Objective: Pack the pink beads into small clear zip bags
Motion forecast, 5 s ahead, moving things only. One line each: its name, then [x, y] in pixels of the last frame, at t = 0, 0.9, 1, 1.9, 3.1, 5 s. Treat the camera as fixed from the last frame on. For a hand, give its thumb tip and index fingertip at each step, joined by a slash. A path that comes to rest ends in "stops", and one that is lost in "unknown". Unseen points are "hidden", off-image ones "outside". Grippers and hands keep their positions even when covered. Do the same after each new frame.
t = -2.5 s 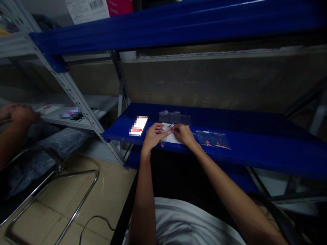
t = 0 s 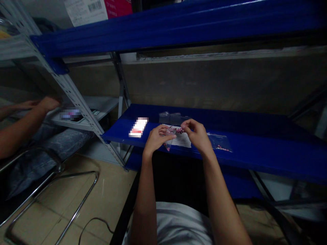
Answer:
small clear zip bag: [170, 139] [169, 139] [170, 138] [173, 137] [178, 139] [238, 147]
left hand: [176, 137]/[170, 130] [177, 140]/[173, 131] [177, 139]/[173, 130] [171, 128]/[169, 129] [180, 130]/[180, 132] [239, 147]/[236, 144]
right hand: [182, 127]/[181, 127] [175, 131]/[172, 131] [174, 132]/[172, 130] [177, 130]/[180, 132] [179, 132]/[181, 135] [241, 144]/[240, 143]

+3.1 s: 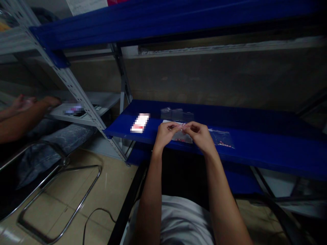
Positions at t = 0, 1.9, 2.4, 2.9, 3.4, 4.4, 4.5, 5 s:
small clear zip bag: [180, 134] [242, 144] stops
small clear zip bag: hidden hidden [169, 112] [165, 112] [164, 109] [181, 123] [179, 123] [178, 126]
left hand: [183, 126]/[182, 128] [243, 143]/[239, 140] [180, 116]/[181, 114] [165, 112]/[162, 106] [162, 102]/[163, 98] [177, 130]/[174, 119] [177, 130]/[172, 117] [184, 133]/[180, 115]
right hand: [181, 127]/[184, 130] [245, 140]/[244, 140] [191, 114]/[188, 111] [169, 110]/[168, 105] [169, 103]/[167, 102] [189, 119]/[193, 125] [188, 119]/[192, 125] [180, 123]/[183, 127]

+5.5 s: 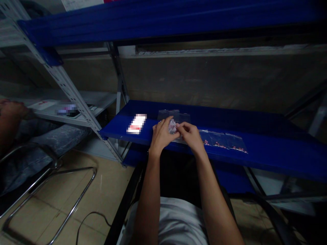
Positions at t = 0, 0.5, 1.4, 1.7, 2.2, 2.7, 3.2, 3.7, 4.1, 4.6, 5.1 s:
small clear zip bag: [172, 127] [172, 128] [167, 133] [167, 134] [170, 133] [168, 133] [167, 133] [171, 134] [169, 134] [166, 133] [166, 134]
left hand: [179, 131]/[174, 118] [176, 132]/[172, 122] [172, 126]/[167, 119] [174, 130]/[169, 122] [177, 133]/[173, 124] [175, 131]/[171, 123] [174, 130]/[170, 123] [180, 134]/[177, 125] [177, 132]/[174, 124] [174, 131]/[171, 124] [174, 131]/[171, 124]
right hand: [176, 124]/[178, 131] [176, 128]/[175, 131] [180, 128]/[180, 129] [186, 125]/[185, 124] [175, 127]/[172, 128] [181, 127]/[178, 128] [179, 129]/[177, 129] [177, 125]/[175, 126] [183, 125]/[180, 125] [179, 127]/[177, 127] [179, 126]/[178, 127]

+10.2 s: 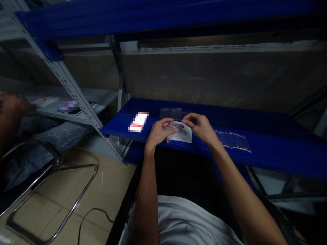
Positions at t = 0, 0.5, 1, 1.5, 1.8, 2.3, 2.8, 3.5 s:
small clear zip bag: [170, 131] [175, 132] [177, 134] [181, 133] [185, 131] [189, 133] [194, 133] [215, 131]
left hand: [178, 130]/[175, 121] [179, 130]/[177, 121] [176, 122]/[175, 121] [180, 122]/[176, 120] [181, 122]/[176, 119] [186, 124]/[184, 122] [189, 125]/[188, 122] [207, 135]/[202, 126]
right hand: [183, 121]/[183, 122] [176, 130]/[175, 127] [181, 128]/[182, 125] [186, 123]/[187, 125] [187, 124]/[188, 125] [185, 125]/[187, 128] [191, 126]/[192, 130] [211, 134]/[217, 125]

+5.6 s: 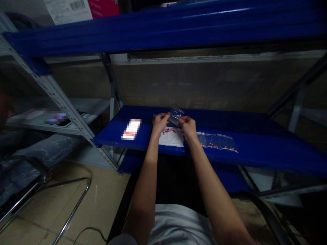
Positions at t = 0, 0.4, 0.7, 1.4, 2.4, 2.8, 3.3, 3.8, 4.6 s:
small clear zip bag: [175, 118] [180, 128] [175, 133] [172, 133] [162, 135] [162, 135] [165, 137] [164, 136] [162, 136]
left hand: [169, 113]/[169, 115] [181, 133]/[181, 126] [177, 138]/[175, 130] [177, 137]/[174, 124] [169, 137]/[167, 130] [167, 139]/[165, 132] [169, 139]/[168, 129] [169, 137]/[166, 128] [169, 136]/[167, 128]
right hand: [178, 119]/[178, 120] [183, 129]/[187, 123] [181, 131]/[186, 129] [173, 131]/[176, 137] [177, 130]/[176, 130] [175, 132]/[175, 132] [171, 132]/[169, 132] [178, 125]/[174, 123] [176, 127]/[174, 128]

